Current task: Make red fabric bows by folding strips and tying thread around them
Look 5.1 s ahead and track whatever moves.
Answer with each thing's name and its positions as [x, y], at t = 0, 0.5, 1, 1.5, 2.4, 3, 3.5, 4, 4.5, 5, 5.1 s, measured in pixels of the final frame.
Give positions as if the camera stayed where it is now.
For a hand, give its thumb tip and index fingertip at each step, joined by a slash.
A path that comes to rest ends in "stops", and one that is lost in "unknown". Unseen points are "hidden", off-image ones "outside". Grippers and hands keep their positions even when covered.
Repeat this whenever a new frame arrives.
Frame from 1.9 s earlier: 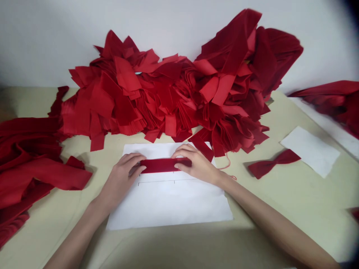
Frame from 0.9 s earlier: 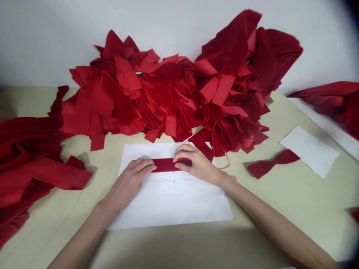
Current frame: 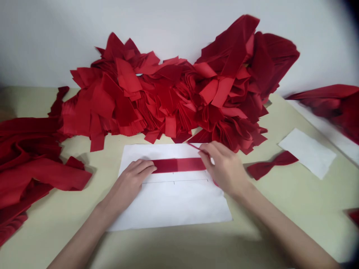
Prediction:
left hand: [138, 174]/[158, 169] [140, 173]/[159, 169] [140, 173]/[158, 170] [141, 171]/[156, 170] [168, 169]/[172, 173] [167, 169]/[171, 172] [167, 169]/[171, 172] [166, 169]/[171, 172] [166, 170]/[171, 173] [142, 156]/[145, 155] [139, 155]/[141, 154]
right hand: [204, 152]/[200, 152] [181, 172]/[177, 172] [179, 172]/[177, 171] [207, 146]/[201, 144] [205, 168]/[199, 165] [207, 165]/[200, 167] [206, 169]/[199, 167] [207, 168]/[199, 167] [208, 170]/[199, 168] [181, 167]/[177, 166] [176, 170]/[172, 167]

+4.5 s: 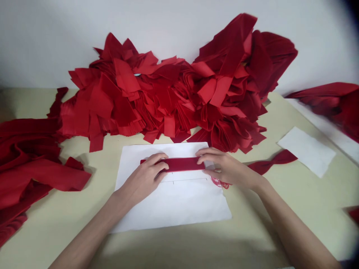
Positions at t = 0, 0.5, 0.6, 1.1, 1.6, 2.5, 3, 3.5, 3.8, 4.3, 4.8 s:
left hand: [165, 169]/[170, 173] [141, 156]/[144, 155] [138, 155]/[140, 154] [143, 167]/[141, 158] [141, 167]/[139, 160] [143, 168]/[139, 164] [140, 176]/[164, 176] [156, 172]/[164, 176] [156, 171]/[164, 176] [155, 172]/[171, 166] [153, 173]/[171, 167]
right hand: [207, 169]/[198, 167] [180, 166]/[176, 166] [175, 169]/[171, 167] [174, 170]/[169, 169] [174, 170]/[169, 169] [174, 170]/[170, 169] [175, 171]/[169, 168] [207, 167]/[193, 154] [206, 169]/[194, 157] [204, 166]/[193, 155] [203, 166]/[193, 156]

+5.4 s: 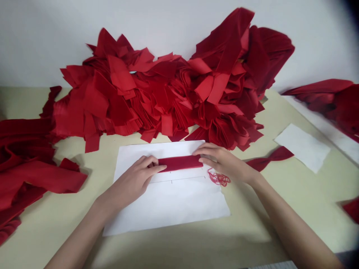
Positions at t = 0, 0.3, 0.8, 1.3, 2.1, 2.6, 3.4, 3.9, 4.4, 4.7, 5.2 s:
left hand: [151, 172]/[168, 169] [152, 173]/[168, 169] [150, 173]/[169, 165] [151, 173]/[169, 167] [162, 171]/[168, 169] [169, 167]/[168, 171] [168, 169]/[169, 168] [168, 169]/[170, 167] [166, 168]/[170, 167] stops
right hand: [200, 159]/[192, 156] [200, 159]/[192, 156] [197, 159]/[191, 157] [197, 157]/[191, 158] [198, 158]/[193, 164] [197, 165]/[195, 164] [173, 171]/[174, 169] [175, 169]/[173, 169] [175, 168]/[172, 168] [174, 169]/[172, 168] [175, 161]/[169, 163]

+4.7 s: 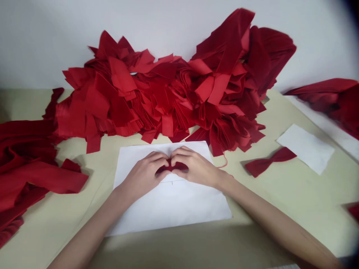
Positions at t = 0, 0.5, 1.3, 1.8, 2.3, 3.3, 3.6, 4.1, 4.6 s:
left hand: [167, 168]/[171, 169] [166, 166]/[169, 171] [165, 162]/[169, 165] [164, 167]/[170, 173] [167, 165]/[169, 174] [163, 163]/[165, 173] [164, 164]/[165, 171] [162, 164]/[165, 173] [164, 163]/[169, 169]
right hand: [175, 169]/[173, 169] [176, 162]/[169, 164] [177, 162]/[171, 159] [181, 171]/[175, 174] [177, 168]/[174, 172] [179, 161]/[177, 167] stops

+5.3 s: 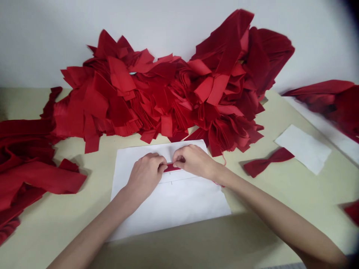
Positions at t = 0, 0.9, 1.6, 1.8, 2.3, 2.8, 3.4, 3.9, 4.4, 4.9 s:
folded red fabric strip: [171, 167] [170, 167] [172, 166] [172, 165] [179, 166] [179, 165] [179, 157] stops
left hand: [162, 164]/[165, 169] [161, 173]/[166, 176] [163, 171]/[167, 178] [161, 172]/[167, 178] [162, 173]/[169, 181] [167, 169]/[171, 176] [174, 157]/[177, 158] [174, 162]/[177, 164] stops
right hand: [178, 162]/[176, 167] [179, 170]/[179, 174] [181, 170]/[176, 173] [182, 170]/[174, 172] [198, 151]/[185, 146] [197, 152]/[187, 152] [183, 162]/[181, 162] [182, 157]/[182, 164] [183, 157]/[184, 166] [185, 160]/[180, 164]

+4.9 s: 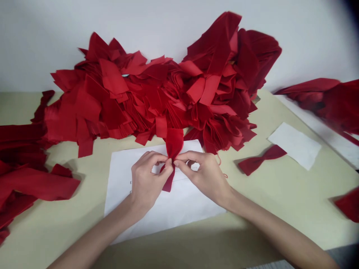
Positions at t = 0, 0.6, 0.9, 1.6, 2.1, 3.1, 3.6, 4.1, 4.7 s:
folded red fabric strip: [173, 160] [171, 156] [171, 153] [164, 150] [151, 158] [162, 163] [169, 156] [163, 159] [159, 160]
left hand: [166, 161]/[170, 164] [168, 158]/[173, 161] [168, 156]/[170, 160] [160, 153]/[163, 153] [153, 160]/[151, 159] [161, 159]/[164, 163] [162, 163]/[163, 162] [160, 168]/[157, 166] [158, 167]/[155, 167]
right hand: [178, 161]/[174, 165] [181, 165]/[168, 162] [184, 164]/[168, 163] [181, 164]/[163, 155] [171, 167]/[166, 171] [157, 176]/[166, 163] [165, 162]/[167, 164] [164, 166]/[167, 168] [164, 169]/[165, 170]

